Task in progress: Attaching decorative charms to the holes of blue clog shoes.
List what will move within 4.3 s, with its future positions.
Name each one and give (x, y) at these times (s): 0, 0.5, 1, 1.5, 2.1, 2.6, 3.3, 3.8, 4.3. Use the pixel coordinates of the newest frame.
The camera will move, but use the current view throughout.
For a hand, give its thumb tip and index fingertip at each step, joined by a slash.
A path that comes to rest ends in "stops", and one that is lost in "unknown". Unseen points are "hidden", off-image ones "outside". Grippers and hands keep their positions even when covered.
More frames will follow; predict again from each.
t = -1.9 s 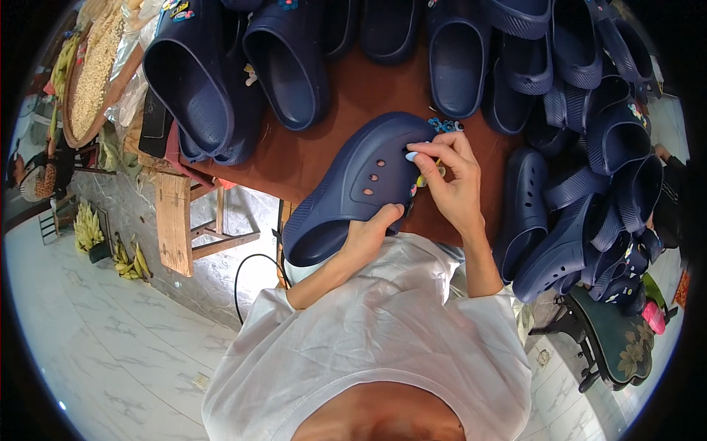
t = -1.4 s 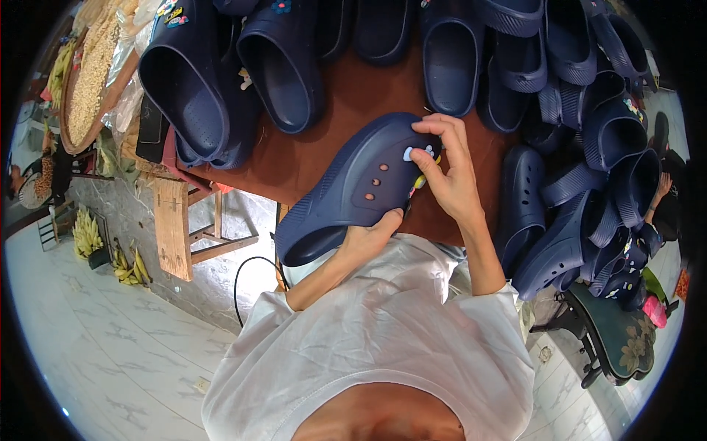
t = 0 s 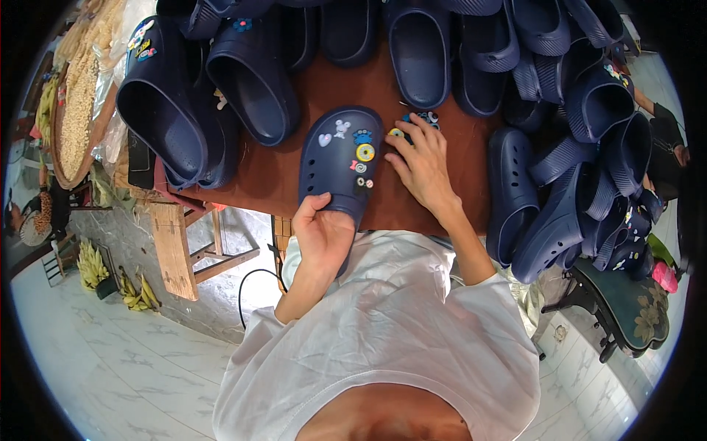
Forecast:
navy clog with many charms: (339, 176) (357, 180) (358, 188) (358, 188) (353, 190) stops
pale blue heart charm: (325, 139) (353, 137) stops
round yellow eye charm: hidden (422, 140) (423, 142) (386, 154) (323, 158) (335, 156) stops
left hand: (323, 196)/(332, 168) (351, 210)/(360, 191) (356, 232)/(364, 229) (367, 185)/(362, 157) (319, 152)/(324, 144) (334, 152)/(334, 145) (342, 151)/(339, 149) (338, 151)/(338, 149) (343, 151)/(333, 148)
right hand: (391, 157)/(389, 139) (442, 142)/(440, 135) (422, 145)/(424, 134) (390, 159)/(398, 153) (381, 159)/(381, 152) (379, 164)/(376, 157) stops

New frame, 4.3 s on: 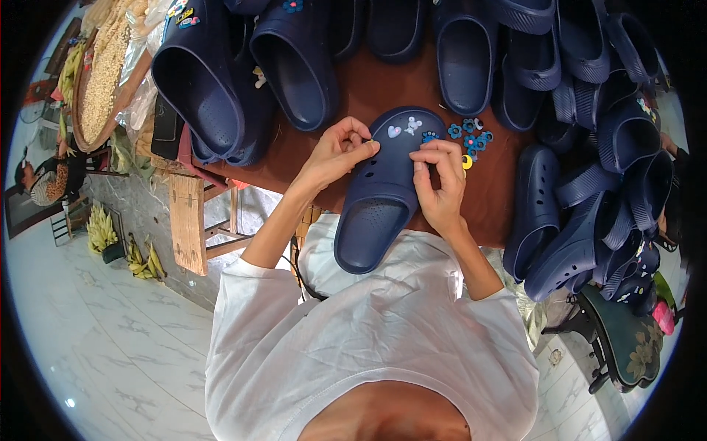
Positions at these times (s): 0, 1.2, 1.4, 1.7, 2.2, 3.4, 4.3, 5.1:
pale blue heart charm: hidden hidden hidden (479, 124) (404, 161) (370, 164) stops
left hand: (379, 146)/(369, 141) (358, 144)/(360, 145) (353, 152)/(357, 152) (351, 157)/(355, 156) (388, 181)/(386, 158) (363, 170)/(365, 160) (367, 167)/(367, 158) (365, 173)/(369, 163)
right hand: (416, 164)/(415, 156) (483, 134)/(485, 120) (479, 131)/(484, 118) (480, 130)/(484, 121) (410, 163)/(401, 158) (413, 168)/(408, 159) stops

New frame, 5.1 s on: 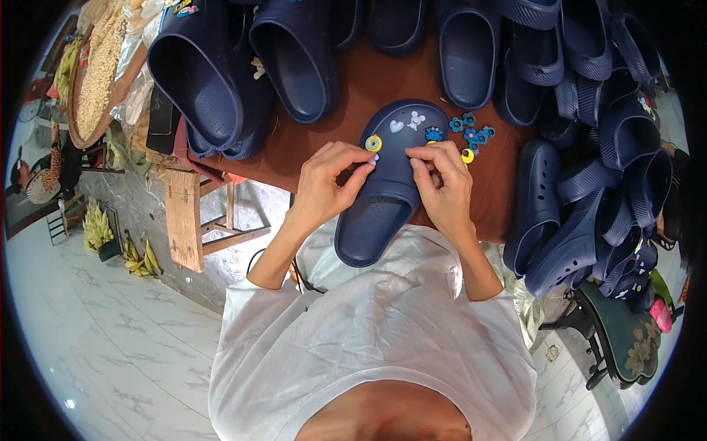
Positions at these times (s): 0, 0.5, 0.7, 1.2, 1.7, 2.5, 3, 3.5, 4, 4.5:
small pink charm: hidden hidden hidden hidden hidden hidden hidden (421, 159) (383, 177) (372, 174)
left hand: (365, 166)/(370, 155) (374, 180)/(370, 159) (379, 198)/(374, 160) (360, 193)/(371, 158) (361, 170)/(370, 151) (367, 167)/(369, 157) (358, 165)/(362, 155) (375, 179)/(374, 162) (378, 187)/(377, 173) (365, 181)/(369, 171)
right hand: (414, 162)/(411, 153) (414, 162)/(413, 153) (415, 162)/(412, 153) (415, 161)/(413, 152) (415, 163)/(412, 155) (471, 153)/(469, 146) (456, 159)/(463, 149) (427, 168)/(428, 159) (401, 179)/(397, 170) (406, 181)/(400, 173)

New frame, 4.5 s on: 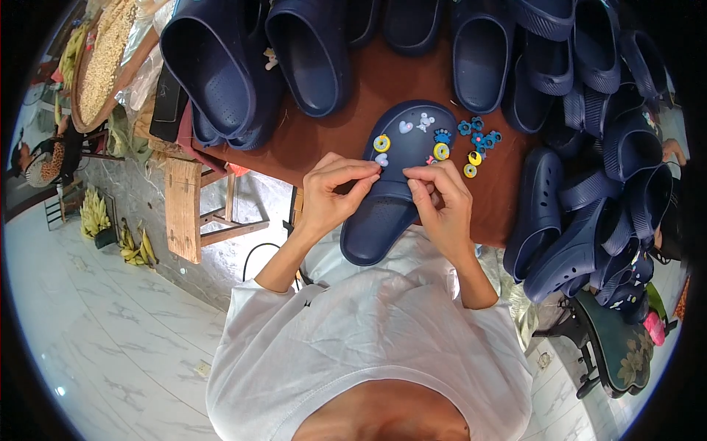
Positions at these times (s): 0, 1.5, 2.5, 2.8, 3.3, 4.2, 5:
navy clog with many charms: (394, 182) (398, 181) (398, 182) (403, 124) (404, 59) (412, 106) hidden
pale blue heart charm: (405, 127) (405, 127) (401, 128) (398, 53) outside (401, 37) hidden
round yellow eye charm: (381, 143) (381, 143) (379, 146) (376, 76) (373, 15) (381, 61) hidden
pale blue heart charm: (381, 160) (381, 160) (380, 162) (379, 93) (373, 25) (383, 79) hidden
small pink charm: (379, 172) (382, 174) (378, 174) (379, 106) (374, 34) (379, 93) hidden
left hand: (372, 179)/(376, 168) (370, 201)/(384, 177) (372, 193)/(375, 172) (379, 127)/(374, 105) (405, 128)/(387, 89) (406, 215)/(405, 204) (600, 84)/(615, 74)
right hand: (413, 181)/(408, 172) (415, 185)/(415, 176) (385, 236)/(427, 193) (402, 181)/(441, 134) (419, 88)/(443, 58) (421, 166)/(455, 133) (485, 195)/(496, 179)

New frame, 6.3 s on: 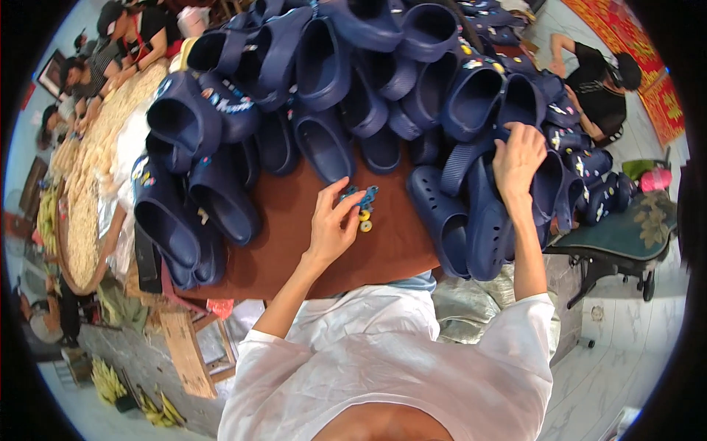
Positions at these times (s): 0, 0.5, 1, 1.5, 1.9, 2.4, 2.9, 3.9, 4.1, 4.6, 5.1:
plain navy clog: (520, 110) (472, 157) (321, 252) (301, 255) (308, 256) (308, 256) (311, 257) (317, 258) (316, 262) (315, 264) (325, 258)
round yellow eye charm: (366, 226) (366, 226) (366, 226) (366, 226) (366, 229) (316, 210) (317, 208) (315, 218) (318, 224) (318, 231) (328, 222)
left hand: (354, 208)/(361, 192) (310, 241)/(313, 228) (274, 255)/(264, 237) (302, 259)/(288, 239) (308, 263)/(301, 244) (291, 238)/(293, 230) (296, 218)/(290, 201) (314, 222)/(297, 200) (317, 230)/(298, 206) (318, 238)/(297, 209) (308, 283)/(302, 273)
right hand: (501, 142)/(510, 125) (434, 250)/(451, 254) (355, 317)/(352, 315) (349, 281)/(347, 276) (364, 234)/(367, 223) (321, 218)/(317, 203) (323, 213)/(315, 204) (318, 217)/(316, 198) (318, 223)/(313, 201) (318, 232)/(311, 206) (325, 224)/(325, 201)

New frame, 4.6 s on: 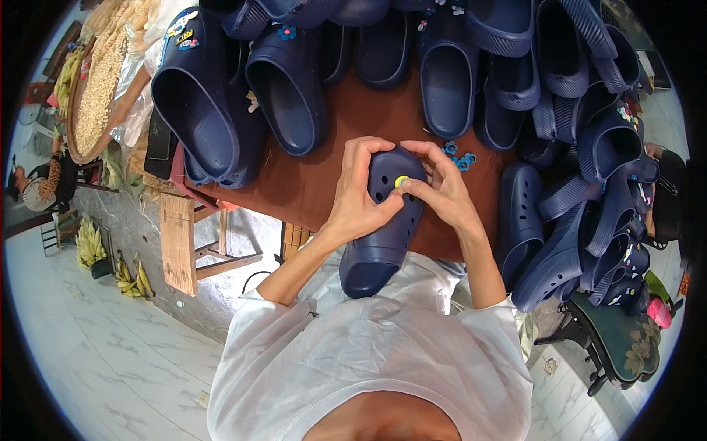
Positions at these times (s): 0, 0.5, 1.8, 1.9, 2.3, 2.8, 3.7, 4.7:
plain navy clog: (382, 222) (389, 212) (368, 211) (368, 211) hidden hidden hidden hidden
round yellow eye charm: (402, 183) (411, 172) (398, 180) (398, 182) (397, 182) (400, 184) (405, 186) (397, 185)
left hand: (397, 189)/(388, 144) (364, 241)/(362, 226) unknown
right hand: (401, 185)/(402, 145) (408, 174)/(415, 143) (392, 182)/(415, 155) (393, 186)/(414, 158) (395, 188)/(399, 175) (398, 199)/(413, 180) (400, 196)/(407, 181) (397, 192)/(404, 179)

